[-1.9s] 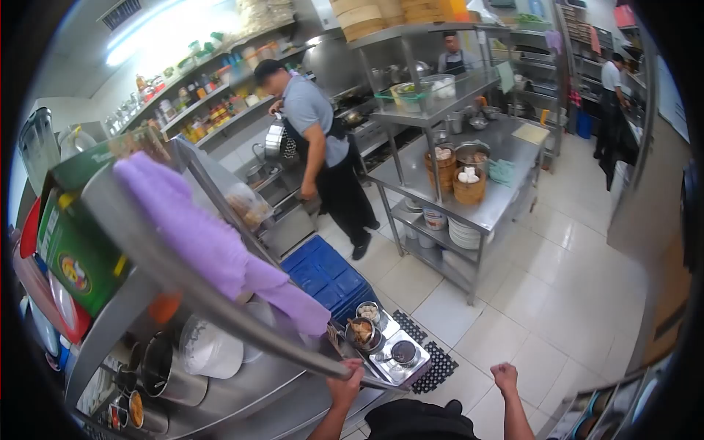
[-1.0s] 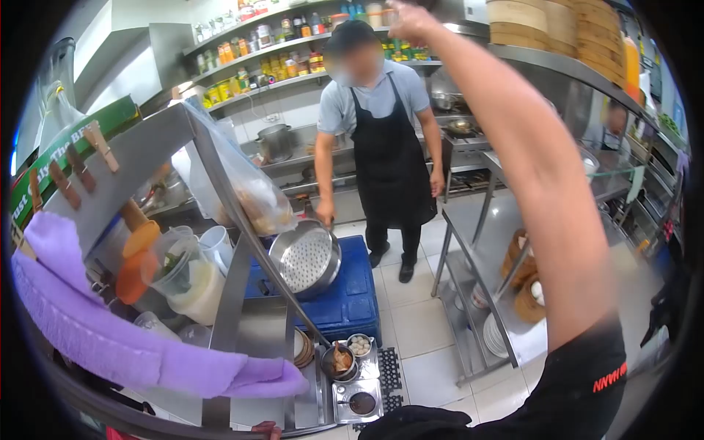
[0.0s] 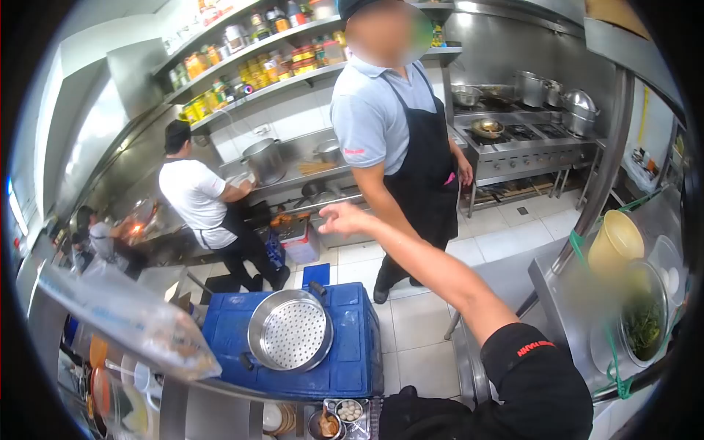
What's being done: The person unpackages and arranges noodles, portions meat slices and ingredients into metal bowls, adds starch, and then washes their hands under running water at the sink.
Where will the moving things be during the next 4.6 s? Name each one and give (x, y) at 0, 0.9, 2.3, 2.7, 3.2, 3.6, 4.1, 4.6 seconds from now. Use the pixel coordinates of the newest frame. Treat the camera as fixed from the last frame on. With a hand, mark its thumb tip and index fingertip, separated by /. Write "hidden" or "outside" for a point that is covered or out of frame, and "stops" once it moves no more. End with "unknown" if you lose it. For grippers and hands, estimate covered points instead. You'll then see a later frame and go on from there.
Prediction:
left hand: (272, 438)/(266, 439) (369, 308)/(365, 305) (351, 160)/(351, 160) (345, 117)/(345, 115) (342, 85)/(343, 82) (331, 51)/(330, 48) (320, 35)/(317, 29) (315, 21)/(310, 15)
right hand: (319, 227)/(321, 210) (417, 169)/(430, 153) (367, 113)/(367, 112) (370, 103)/(370, 102) (370, 94)/(370, 93) (368, 89)/(368, 87) (368, 95)/(367, 92) (360, 89)/(361, 88)

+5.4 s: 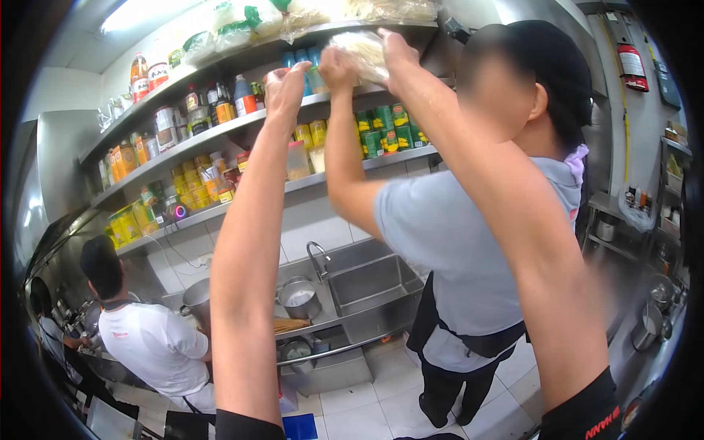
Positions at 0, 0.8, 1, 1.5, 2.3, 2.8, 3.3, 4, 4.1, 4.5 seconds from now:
clear plastic bag of dried noodles: (361, 55) (336, 40) (331, 88) (314, 147) outside hidden hidden hidden hidden hidden
left hand: (306, 62)/(282, 67) (328, 51)/(247, 48) outside (301, 105)/(234, 90) outside unknown
right hand: (377, 32)/(377, 45) (421, 52)/(446, 72) outside (370, 93)/(374, 78) outside/(390, 439) outside unknown

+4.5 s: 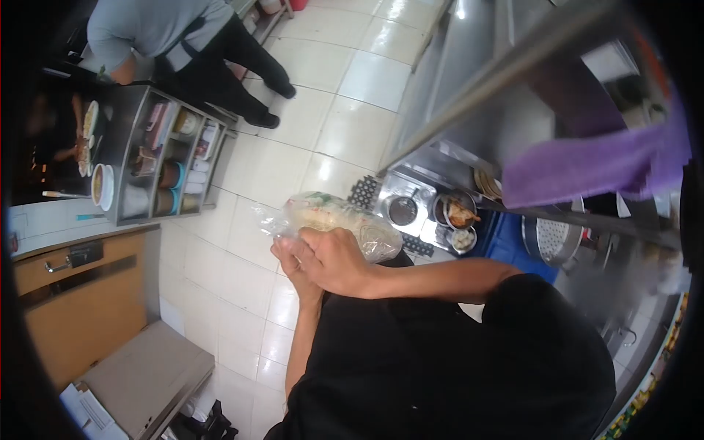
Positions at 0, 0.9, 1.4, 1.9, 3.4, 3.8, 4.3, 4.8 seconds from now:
clear plastic bag of dried noodles: (336, 223) (287, 78) (327, 13) outside outside outside outside outside
left hand: (310, 239)/(302, 234) (293, 95)/(278, 77) (327, 27)/(319, 15) outside outside outside outside outside
right hand: (292, 246)/(308, 251) (284, 91)/(290, 86) (331, 21)/(334, 21) outside outside outside stops

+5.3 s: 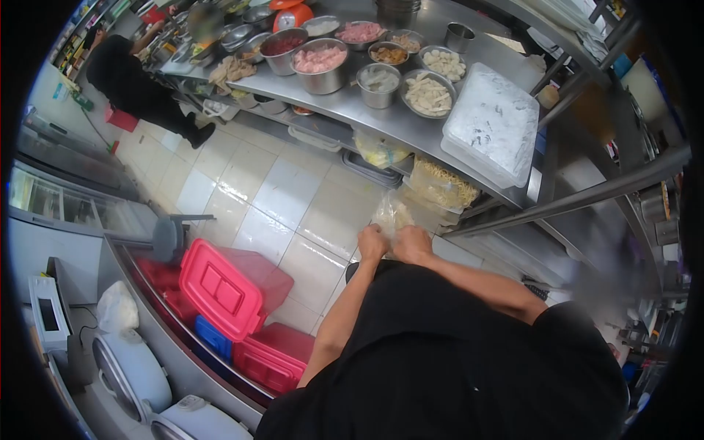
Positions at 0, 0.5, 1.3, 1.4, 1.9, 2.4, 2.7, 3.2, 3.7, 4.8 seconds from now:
clear plastic bag of dried noodles: (393, 218) (379, 231) (372, 193) (367, 194) (333, 218) (282, 223) (242, 206) (205, 190) (189, 176) (187, 141)
block of dried white noodles: hidden hidden hidden hidden hidden (284, 180) (269, 115) (230, 84) (215, 50) (210, 49)
left hand: (379, 233)/(376, 234) (330, 232)/(336, 232) (324, 201)/(330, 198) (327, 207)/(332, 204) (288, 221)/(295, 226) (242, 217)/(248, 227) (218, 209)/(225, 211) (178, 211)/(182, 210) (166, 187)/(170, 187) (169, 148)/(169, 151)
right hand: (400, 241)/(399, 239) (430, 227)/(424, 225) (371, 204)/(370, 190) (367, 200)/(369, 188) (319, 233)/(327, 216) (296, 177)/(294, 165) (293, 79)/(291, 69) (259, 61)/(257, 60) (229, 41)/(234, 41) (201, 61)/(203, 67)

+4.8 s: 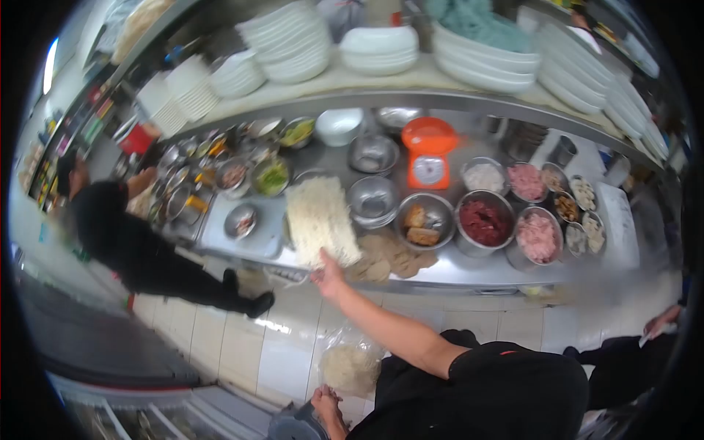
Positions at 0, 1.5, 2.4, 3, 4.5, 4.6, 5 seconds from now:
clear plastic bag of dried noodles: (350, 365) (362, 358) (509, 339) (554, 340) (580, 327) (608, 320) (617, 315)
left hand: (324, 382)/(329, 387) (342, 373)/(345, 378) (506, 337)/(501, 347) (554, 332)/(546, 334) (563, 317)/(559, 316) (564, 316)/(559, 316) (570, 312)/(565, 311)
right hand: (320, 247)/(318, 253) (300, 285)/(302, 286) (504, 347)/(518, 334) (542, 348)/(558, 343) (601, 288)/(601, 282) (660, 162)/(656, 163) (652, 78)/(653, 78)

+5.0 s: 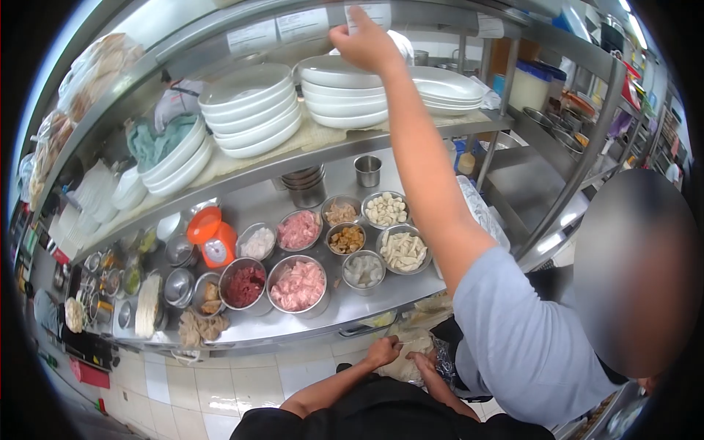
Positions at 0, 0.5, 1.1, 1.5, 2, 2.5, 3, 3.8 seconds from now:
clear plastic bag of dried noodles: (412, 352) (408, 349) (419, 349) (443, 349) (447, 348) (459, 346) (483, 332) (457, 356)
left hand: (400, 342)/(396, 341) (394, 351)/(386, 346) (398, 348)/(391, 344) (437, 356)/(432, 362) (439, 354)/(430, 363) (412, 309)/(418, 319) (444, 330)/(444, 331) (395, 344)/(400, 345)
right hand: (361, 26)/(351, 27) (378, 56)/(384, 31) (419, 351)/(427, 344) (449, 347)/(450, 350) (461, 349)/(457, 354) (495, 361)/(490, 359) (515, 340)/(513, 333) (496, 357)/(488, 352)

